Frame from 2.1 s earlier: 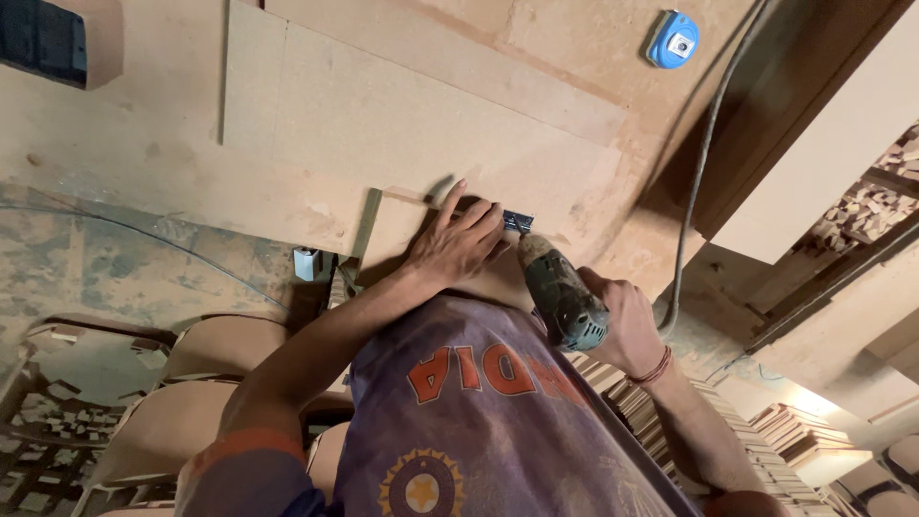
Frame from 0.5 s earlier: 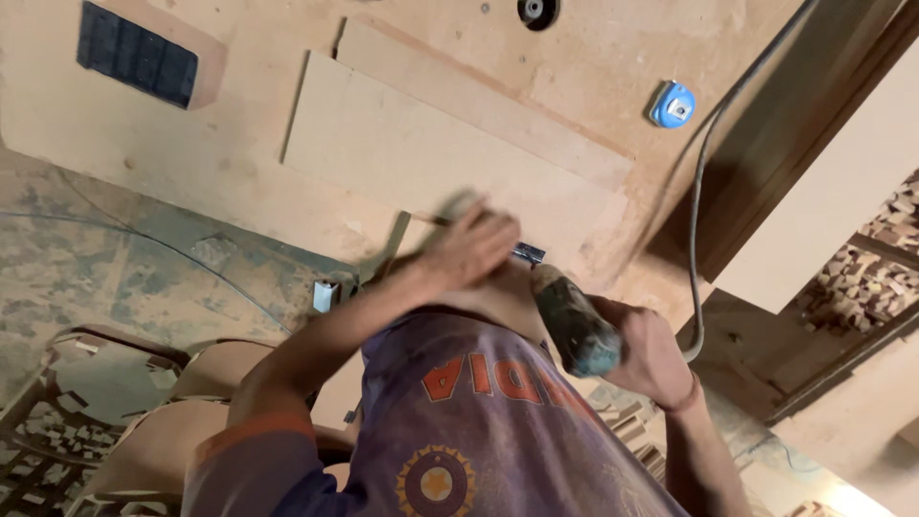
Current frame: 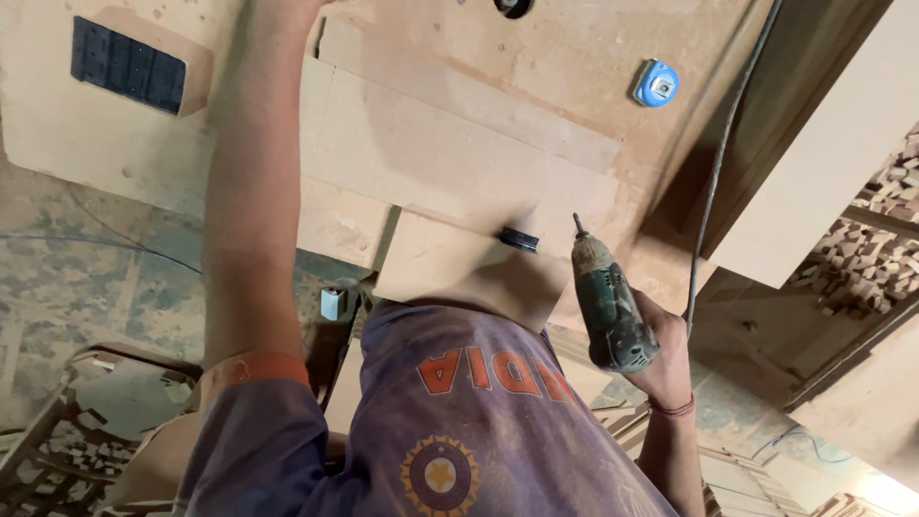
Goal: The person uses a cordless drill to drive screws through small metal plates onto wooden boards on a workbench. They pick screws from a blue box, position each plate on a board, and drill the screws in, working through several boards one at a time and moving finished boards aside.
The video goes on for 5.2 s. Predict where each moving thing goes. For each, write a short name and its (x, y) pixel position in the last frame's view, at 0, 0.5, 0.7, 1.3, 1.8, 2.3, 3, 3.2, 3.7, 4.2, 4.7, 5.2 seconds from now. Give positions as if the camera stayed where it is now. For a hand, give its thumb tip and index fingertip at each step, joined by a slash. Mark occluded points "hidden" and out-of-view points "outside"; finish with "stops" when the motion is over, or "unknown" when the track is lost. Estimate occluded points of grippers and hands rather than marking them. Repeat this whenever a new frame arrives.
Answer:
green electric drill: (609, 306) (596, 309) (583, 317) (568, 338) (581, 352) (568, 329) (557, 313) (557, 312) (557, 310) (568, 313) (542, 274) (538, 269)
right hand: (602, 326)/(614, 288) (591, 331)/(600, 295) (581, 336)/(587, 302) (570, 351)/(569, 319) (583, 365)/(579, 339) (567, 350)/(571, 310) (555, 341)/(559, 298) (554, 337)/(558, 297) (551, 336)/(555, 296) (555, 339)/(563, 310) (576, 342)/(581, 315) (575, 338)/(578, 308)

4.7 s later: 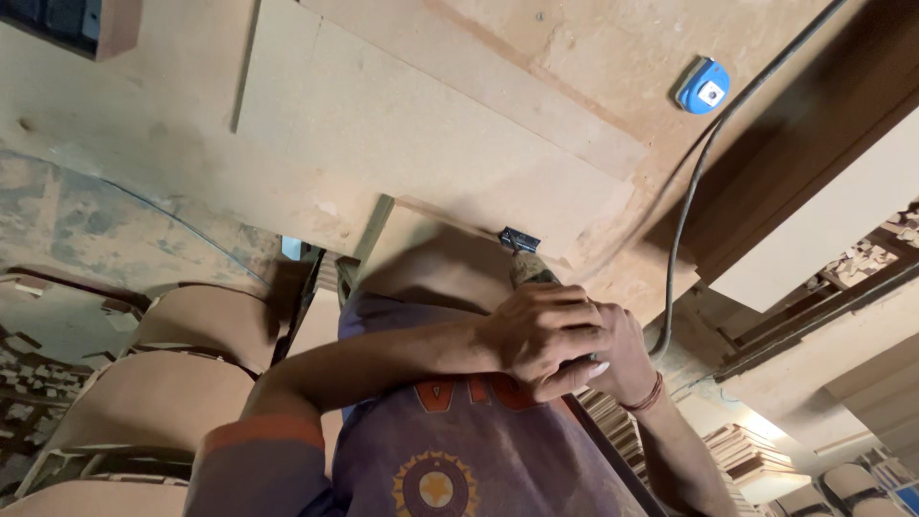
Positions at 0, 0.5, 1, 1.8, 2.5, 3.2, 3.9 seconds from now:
green electric drill: (546, 290) (540, 282) (538, 281) (581, 311) outside outside outside
short wooden board: (457, 258) (457, 258) (457, 258) (457, 258) (457, 258) (462, 259) (374, 243)
left hand: (591, 368)/(594, 351) (586, 361)/(593, 344) (590, 365)/(589, 345) (518, 317)/(534, 252) (343, 172)/(297, 136) (310, 165)/(290, 118) (328, 181)/(321, 145)
right hand: (567, 354)/(576, 329) (566, 351)/(575, 322) (566, 348)/(575, 320) (587, 338)/(594, 295) (715, 79)/(782, 31) (502, 289)/(551, 273) (596, 264)/(633, 270)

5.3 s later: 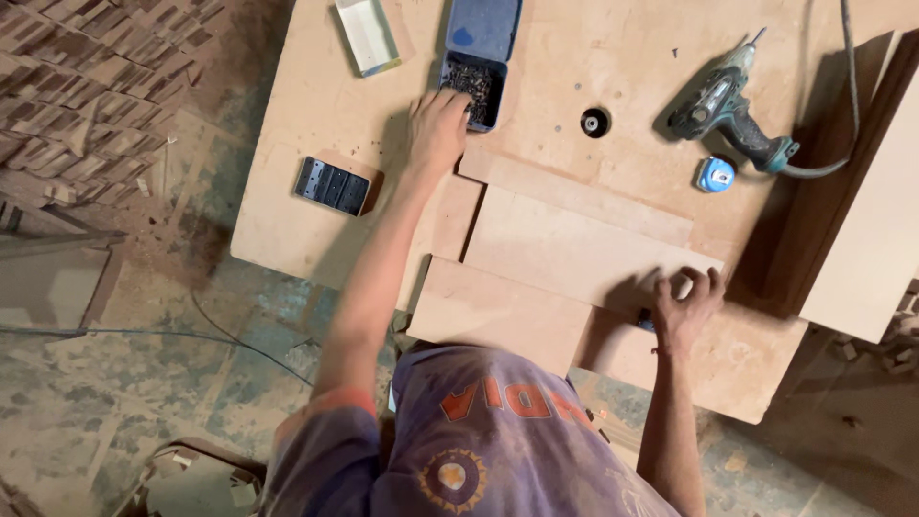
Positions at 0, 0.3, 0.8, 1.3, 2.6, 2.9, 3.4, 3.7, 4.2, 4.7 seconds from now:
black metal hinge: hidden hidden hidden (353, 181) (523, 290) (522, 291) (511, 273) (500, 271) stops
left hand: (467, 115)/(471, 94) (410, 131)/(405, 111) (358, 193)/(350, 176) (358, 192)/(352, 177) (515, 298)/(518, 264) (508, 311)/(520, 284) (504, 295)/(502, 281) (480, 273)/(485, 258) stops
right hand: (662, 276)/(689, 267) (658, 304)/(676, 298) (630, 285)/(643, 272) (579, 301)/(587, 287) (533, 305)/(536, 285) (532, 294)/(535, 280) (517, 289)/(513, 270) (505, 291)/(507, 274) stops

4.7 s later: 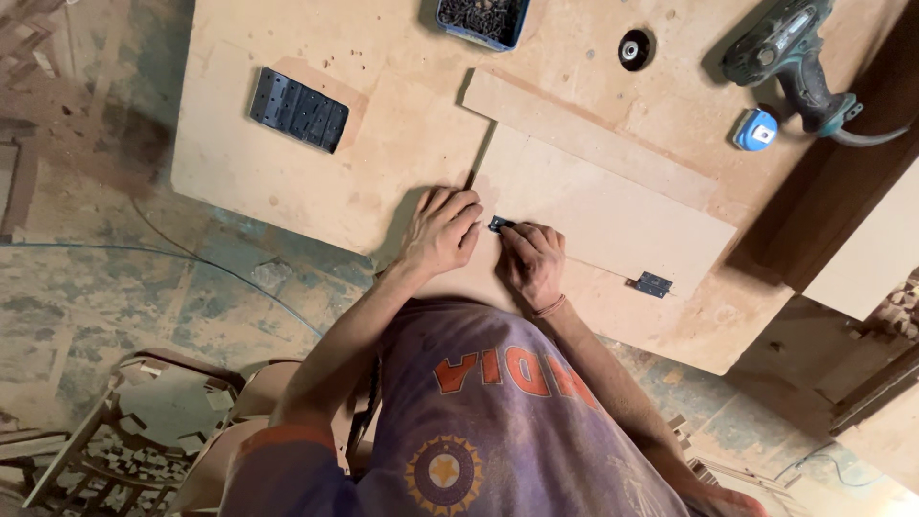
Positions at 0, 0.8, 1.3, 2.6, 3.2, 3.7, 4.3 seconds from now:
left hand: (476, 225)/(477, 211) (497, 252)/(500, 226) (497, 259)/(505, 226) (503, 248)/(499, 229) (497, 248)/(494, 230) (486, 251)/(484, 234) (488, 248)/(488, 231)
right hand: (505, 242)/(504, 226) (507, 252)/(505, 228) (513, 261)/(524, 228) (511, 1)/outside outside outside outside

